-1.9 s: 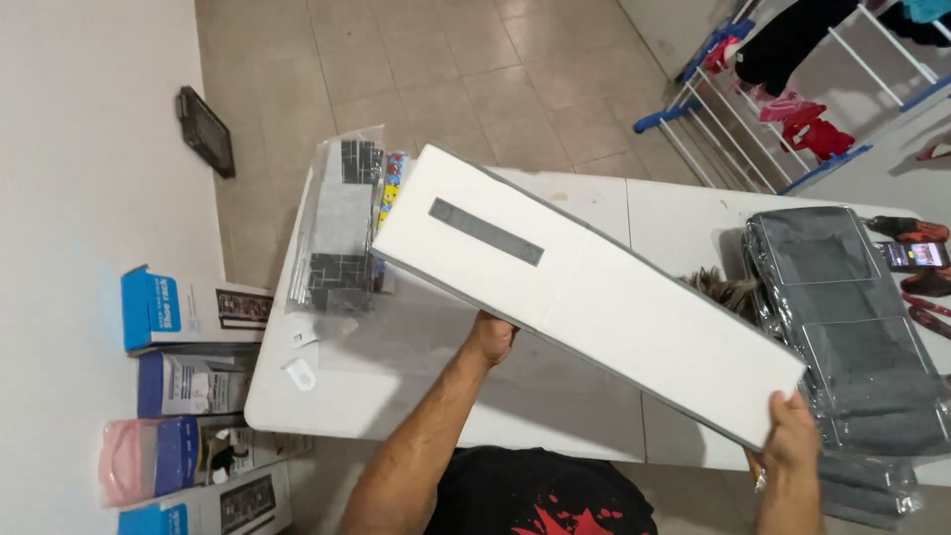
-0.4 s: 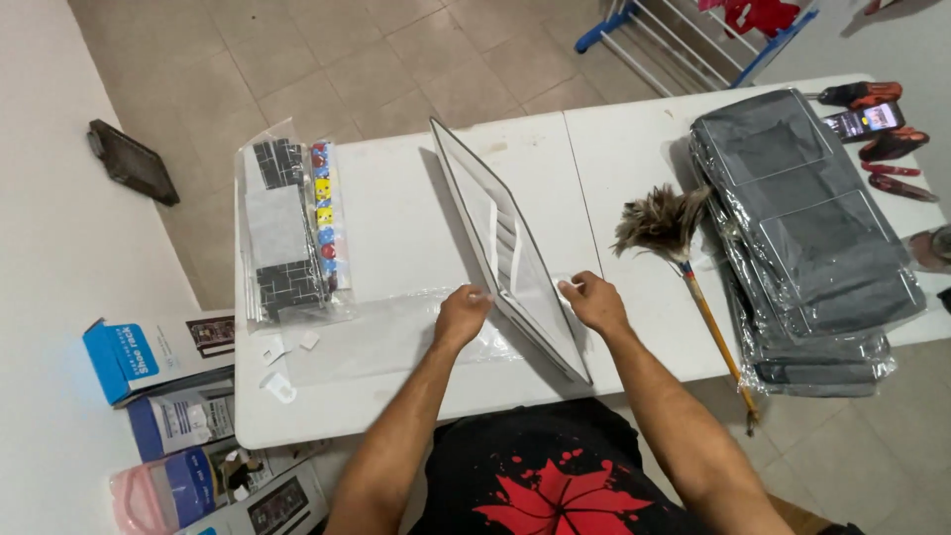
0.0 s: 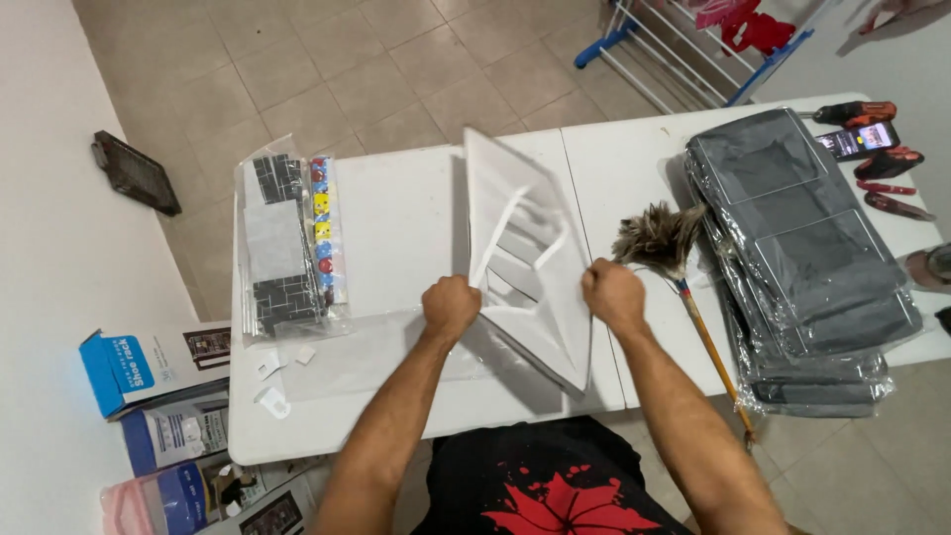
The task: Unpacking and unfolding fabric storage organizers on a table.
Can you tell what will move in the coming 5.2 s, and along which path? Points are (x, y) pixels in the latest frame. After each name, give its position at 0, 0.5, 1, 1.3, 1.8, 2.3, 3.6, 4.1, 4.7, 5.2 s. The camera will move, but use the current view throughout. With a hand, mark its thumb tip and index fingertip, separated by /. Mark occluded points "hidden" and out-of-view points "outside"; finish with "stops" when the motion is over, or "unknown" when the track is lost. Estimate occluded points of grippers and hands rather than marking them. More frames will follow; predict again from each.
white fabric organizer with dividers: (528, 260) (548, 301) (544, 302) (550, 301) (547, 303) (496, 292) (498, 213) (527, 269) (507, 287) (481, 269)
left hand: (466, 288)/(463, 297) (433, 322)/(429, 334) (435, 334)/(436, 339) (433, 333)/(437, 339) (429, 330)/(431, 337) (334, 306)/(337, 310) (223, 327)/(227, 272) (358, 288)/(380, 276) (399, 293)/(371, 267) (591, 324)/(569, 284)
right hand: (590, 274)/(594, 277) (613, 344)/(613, 353) (530, 349)/(532, 342) (450, 336)/(451, 339) (474, 318)/(477, 324) (666, 291)/(666, 291) (776, 290)/(770, 270) (710, 276)/(651, 249) (622, 313)/(625, 304) (583, 313)/(589, 296)

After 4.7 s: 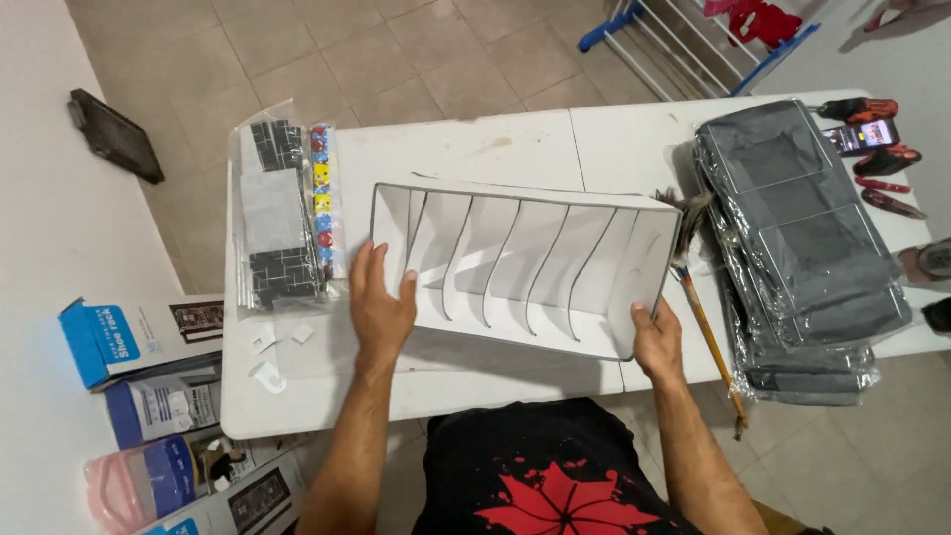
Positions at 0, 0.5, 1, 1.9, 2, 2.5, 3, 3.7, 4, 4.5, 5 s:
white fabric organizer with dividers: (520, 270) (494, 252) (532, 292) (461, 175) (454, 155) (430, 139) stops
long clear plastic bag: (438, 354) (438, 354) (438, 354) (438, 354) (438, 354) (438, 354) (445, 271) outside outside outside (466, 219)
left hand: (410, 272)/(383, 245) (605, 310)/(584, 269) (497, 344)/(498, 321) (452, 225)/(464, 225) (448, 205)/(460, 206) (452, 220)/(456, 209) (437, 291)/(438, 290) (577, 268)/(562, 250) (599, 333)/(597, 321) (580, 317)/(556, 272) (472, 289)/(477, 235)
right hand: (634, 300)/(636, 292) (595, 299)/(601, 282) (632, 336)/(645, 322) (626, 316)/(629, 308) (634, 340)/(634, 335) (599, 350)/(614, 349) (604, 334)/(607, 334) (666, 283)/(681, 208) (663, 302)/(675, 283) (682, 263)/(710, 202) (558, 295)/(556, 220)

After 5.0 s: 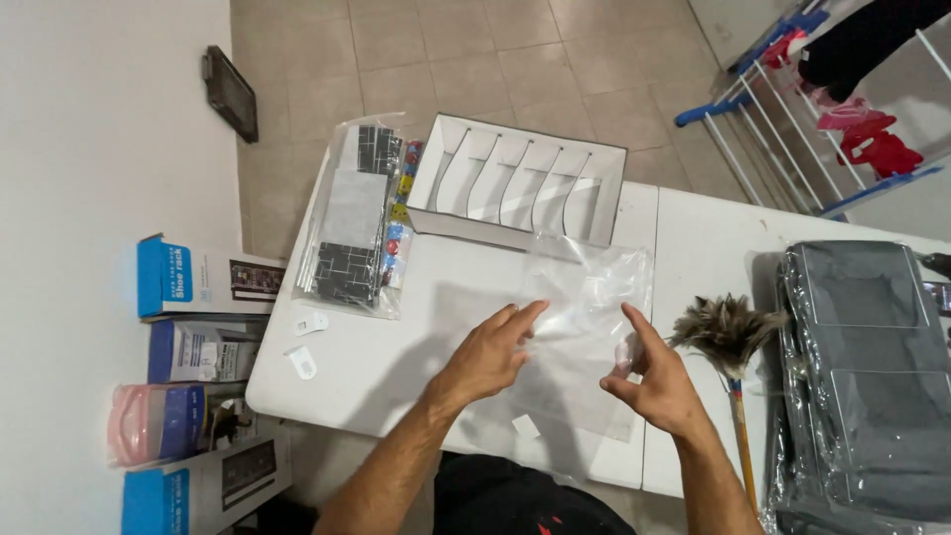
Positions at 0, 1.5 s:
long clear plastic bag: (576, 334) (446, 139)
left hand: (525, 358)/(546, 307) (495, 144)/(490, 134)
right hand: (606, 387)/(625, 312) (612, 457)/(616, 452)

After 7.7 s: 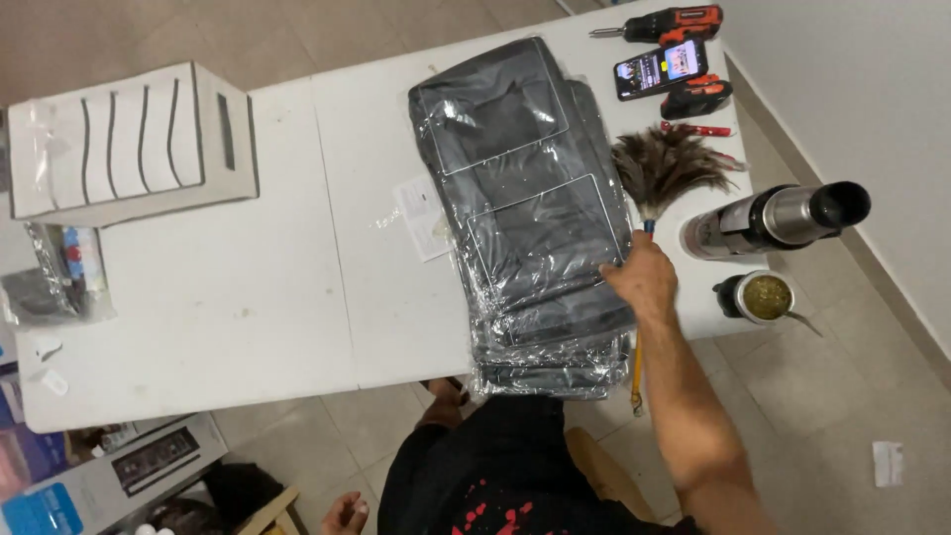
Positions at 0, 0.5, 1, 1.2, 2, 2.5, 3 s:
feather duster: (649, 226) (627, 195) stops
dark gray fabric bin with wire supports: (520, 186) (521, 193) (436, 198) (361, 190) (212, 356) (209, 371) (185, 381)
wide clear plastic bag: (520, 186) (521, 193) (436, 198) (361, 190) (212, 356) (209, 371) (185, 381)
right hand: (594, 271)/(631, 245) (589, 289)/(611, 283) (551, 236)/(553, 240) (402, 173)/(406, 164) (234, 336)/(280, 300) (258, 402)/(281, 370) (222, 434)/(232, 384)

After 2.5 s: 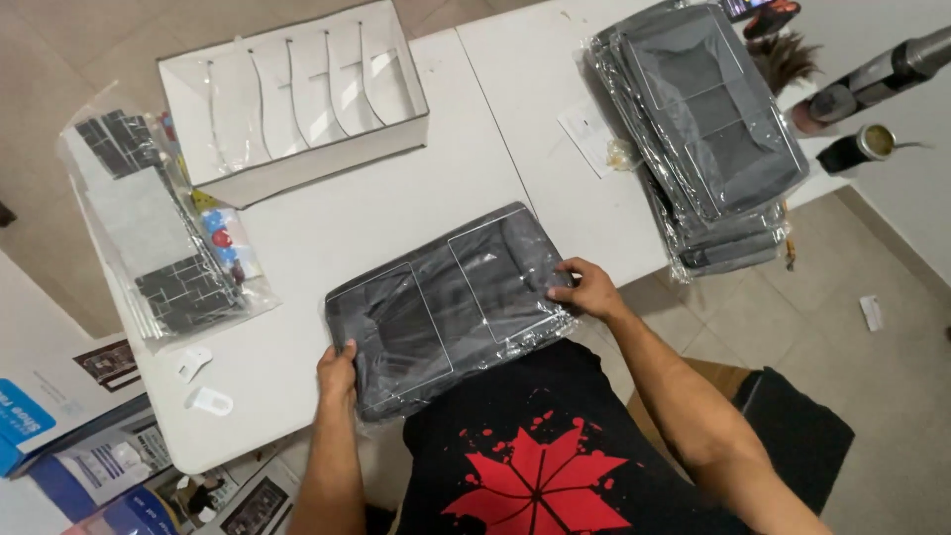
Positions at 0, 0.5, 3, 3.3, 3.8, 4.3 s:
dark gray fabric bin with wire supports: (449, 308) (461, 304) (403, 243) (413, 240) (420, 257) (512, 228)
wide clear plastic bag: (449, 308) (461, 304) (407, 244) (419, 242) (420, 261) (387, 291)
left hand: (353, 339)/(341, 340) (361, 350)/(355, 350) (269, 308)/(254, 281) (275, 293)/(259, 275) (265, 307)/(265, 291) (280, 325)/(290, 320)
right hand: (552, 299)/(555, 270) (567, 316)/(563, 266) (699, 155)/(697, 144) (614, 177)/(608, 160) (578, 195)/(564, 209) (651, 166)/(652, 187)

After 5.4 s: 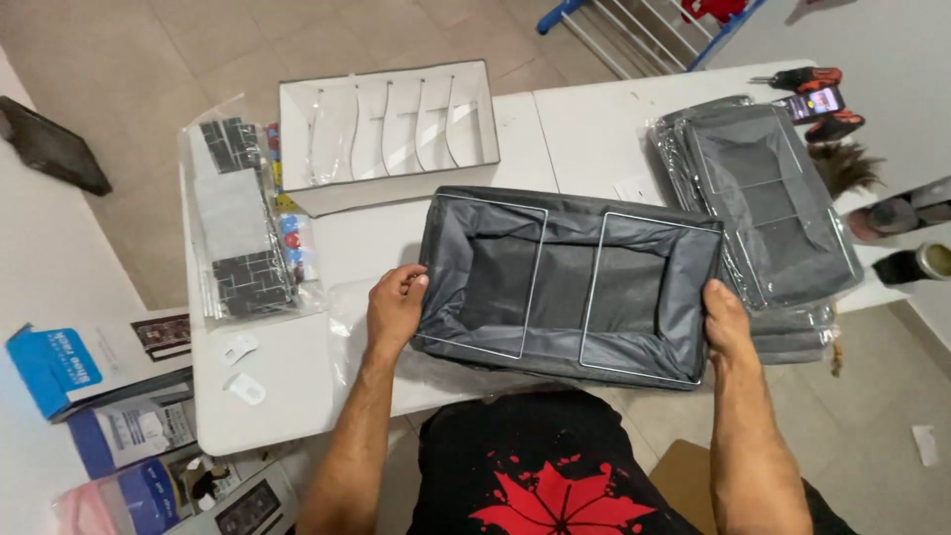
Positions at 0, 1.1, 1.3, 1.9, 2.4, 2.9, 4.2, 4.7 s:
dark gray fabric bin with wire supports: (568, 287) (498, 309) (494, 322) (489, 325) (507, 311) (506, 323) (514, 325) (515, 316)
left hand: (423, 281)/(422, 269) (372, 321)/(365, 312) (376, 335)/(367, 315) (465, 347)/(464, 345) (442, 332)/(440, 330) (461, 336)/(455, 339) (436, 335)/(435, 335) (440, 325)/(435, 322)
right hand: (707, 281)/(688, 289) (614, 288)/(626, 280) (602, 302)/(614, 293) (530, 355)/(519, 337) (572, 323)/(572, 323) (553, 315)/(552, 316) (569, 317)/(572, 317) (574, 308)/(575, 307)

